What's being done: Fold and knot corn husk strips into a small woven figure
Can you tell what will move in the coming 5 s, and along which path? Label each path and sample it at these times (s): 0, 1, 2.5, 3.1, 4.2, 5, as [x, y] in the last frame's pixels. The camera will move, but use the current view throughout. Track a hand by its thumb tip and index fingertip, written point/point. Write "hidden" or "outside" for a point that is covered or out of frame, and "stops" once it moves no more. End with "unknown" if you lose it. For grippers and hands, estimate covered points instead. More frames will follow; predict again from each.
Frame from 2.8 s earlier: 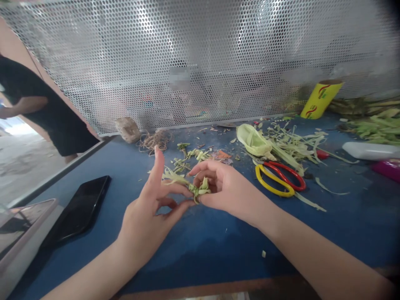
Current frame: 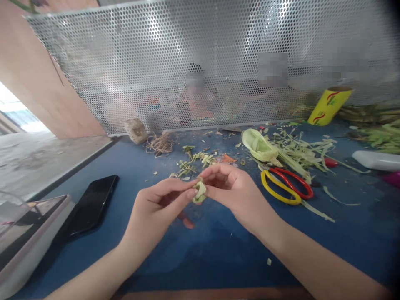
small knotted corn husk figure: [199, 193] [200, 189] [192, 191] [193, 191] [194, 185] [192, 185]
left hand: [194, 193]/[199, 189] [194, 188]/[193, 195] [181, 182]/[185, 185] [183, 184]/[181, 184] [184, 172]/[186, 181] [183, 172]/[188, 182]
right hand: [197, 190]/[201, 179] [201, 176]/[204, 181] [197, 181]/[195, 180] [194, 179]/[198, 187] [201, 175]/[207, 179] [206, 174]/[211, 181]

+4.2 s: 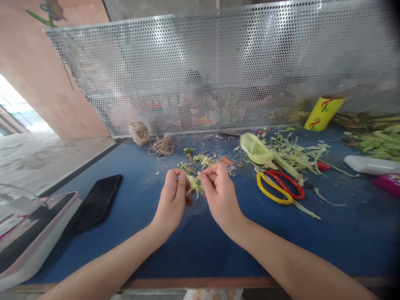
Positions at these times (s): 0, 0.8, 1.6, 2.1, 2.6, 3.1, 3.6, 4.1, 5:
small knotted corn husk figure: [194, 183] [192, 184] [191, 198] [187, 189] [196, 175] [197, 175] [192, 183] [196, 182] [194, 191]
left hand: [185, 172]/[186, 180] [184, 172]/[189, 181] [190, 183]/[198, 180] [182, 179]/[190, 171] [189, 180]/[192, 181] [190, 182]/[192, 185] [189, 187]/[186, 192] [186, 181]/[182, 188] [198, 187]/[197, 193]
right hand: [200, 175]/[205, 178] [205, 174]/[209, 180] [191, 189]/[193, 192] [194, 184]/[202, 189] [198, 181]/[202, 196] [196, 180]/[199, 184] [189, 190]/[195, 189] [193, 188]/[198, 185] [196, 182]/[202, 186]

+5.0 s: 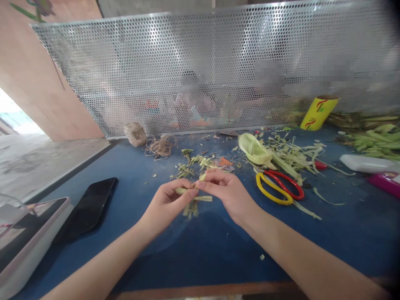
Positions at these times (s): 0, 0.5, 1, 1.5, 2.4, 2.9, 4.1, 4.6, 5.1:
small knotted corn husk figure: [194, 194] [199, 190] [198, 188] [202, 181] [193, 192] [196, 194] [208, 180] [200, 186] [200, 186]
left hand: [198, 190]/[197, 196] [190, 183]/[193, 196] [190, 184]/[190, 189] [186, 177]/[182, 192] [200, 197]/[200, 177] [199, 198]/[202, 198] [194, 197]/[182, 161] [190, 190]/[190, 192] [187, 183]/[184, 204]
right hand: [196, 184]/[202, 189] [200, 177]/[204, 184] [191, 189]/[197, 193] [196, 188]/[206, 191] [198, 188]/[200, 196] [201, 185]/[205, 197] [200, 181]/[201, 182] [194, 195]/[193, 191] [196, 190]/[195, 195]

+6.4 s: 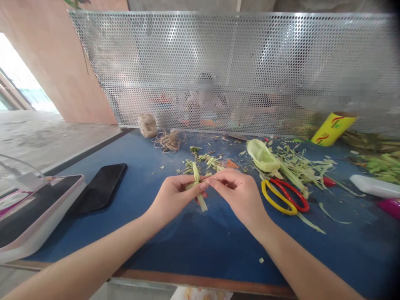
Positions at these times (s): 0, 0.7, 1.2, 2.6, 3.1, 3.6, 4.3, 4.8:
small knotted corn husk figure: [198, 184] [204, 193] [207, 200] [220, 172] [218, 179] [213, 180] [219, 182] [208, 182]
left hand: [208, 184]/[210, 184] [213, 198]/[212, 203] [216, 200]/[208, 218] [207, 181]/[208, 186] [203, 184]/[198, 197] [212, 187]/[208, 186] [214, 200]/[209, 173] [211, 198]/[205, 180]
right hand: [210, 180]/[208, 187] [206, 184]/[204, 182] [210, 181]/[213, 188] [214, 171]/[219, 177] [211, 182]/[218, 185] [210, 188]/[213, 181] [210, 186]/[213, 185] [214, 187]/[214, 190]

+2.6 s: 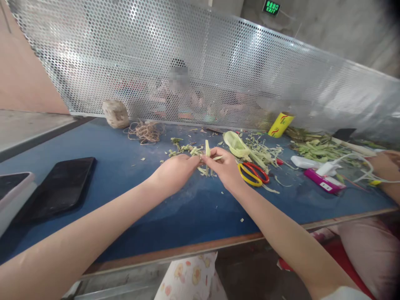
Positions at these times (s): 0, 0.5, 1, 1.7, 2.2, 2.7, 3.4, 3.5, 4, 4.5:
small knotted corn husk figure: [206, 157] [206, 163] [201, 164] [206, 165] [197, 166] [197, 173] [200, 172] [201, 173] [204, 178] [204, 169]
left hand: [194, 167]/[195, 172] [192, 168]/[187, 181] [201, 169]/[197, 170] [204, 180]/[196, 159] [201, 178]/[194, 165] [204, 177]/[202, 180] [202, 178]/[200, 178] [203, 179]/[201, 181] [205, 184]/[205, 187] [199, 168]/[203, 160]
right hand: [201, 156]/[205, 161] [199, 166]/[205, 168] [199, 171]/[200, 165] [199, 169]/[201, 169] [203, 169]/[202, 172] [205, 176]/[206, 183] [204, 174]/[205, 175] [204, 172]/[208, 178] [206, 172]/[219, 186] [203, 171]/[201, 161]

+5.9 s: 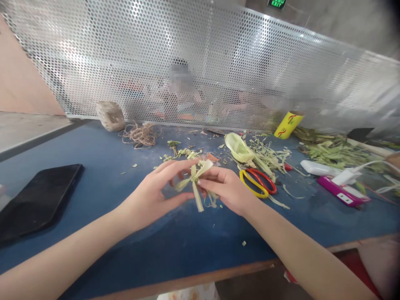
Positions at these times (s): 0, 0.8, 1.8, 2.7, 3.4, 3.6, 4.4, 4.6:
left hand: [191, 192]/[199, 162] [189, 174]/[195, 179] [195, 179]/[196, 184] [196, 182]/[205, 178] [188, 172]/[205, 172] [184, 168]/[202, 169] [191, 191]/[192, 180] [191, 192]/[193, 180]
right hand: [198, 184]/[193, 180] [194, 197]/[197, 187] [190, 195]/[186, 197] [194, 183]/[190, 187] [191, 188]/[188, 188] [195, 186]/[198, 190] [198, 186]/[200, 185] [197, 187]/[199, 187]

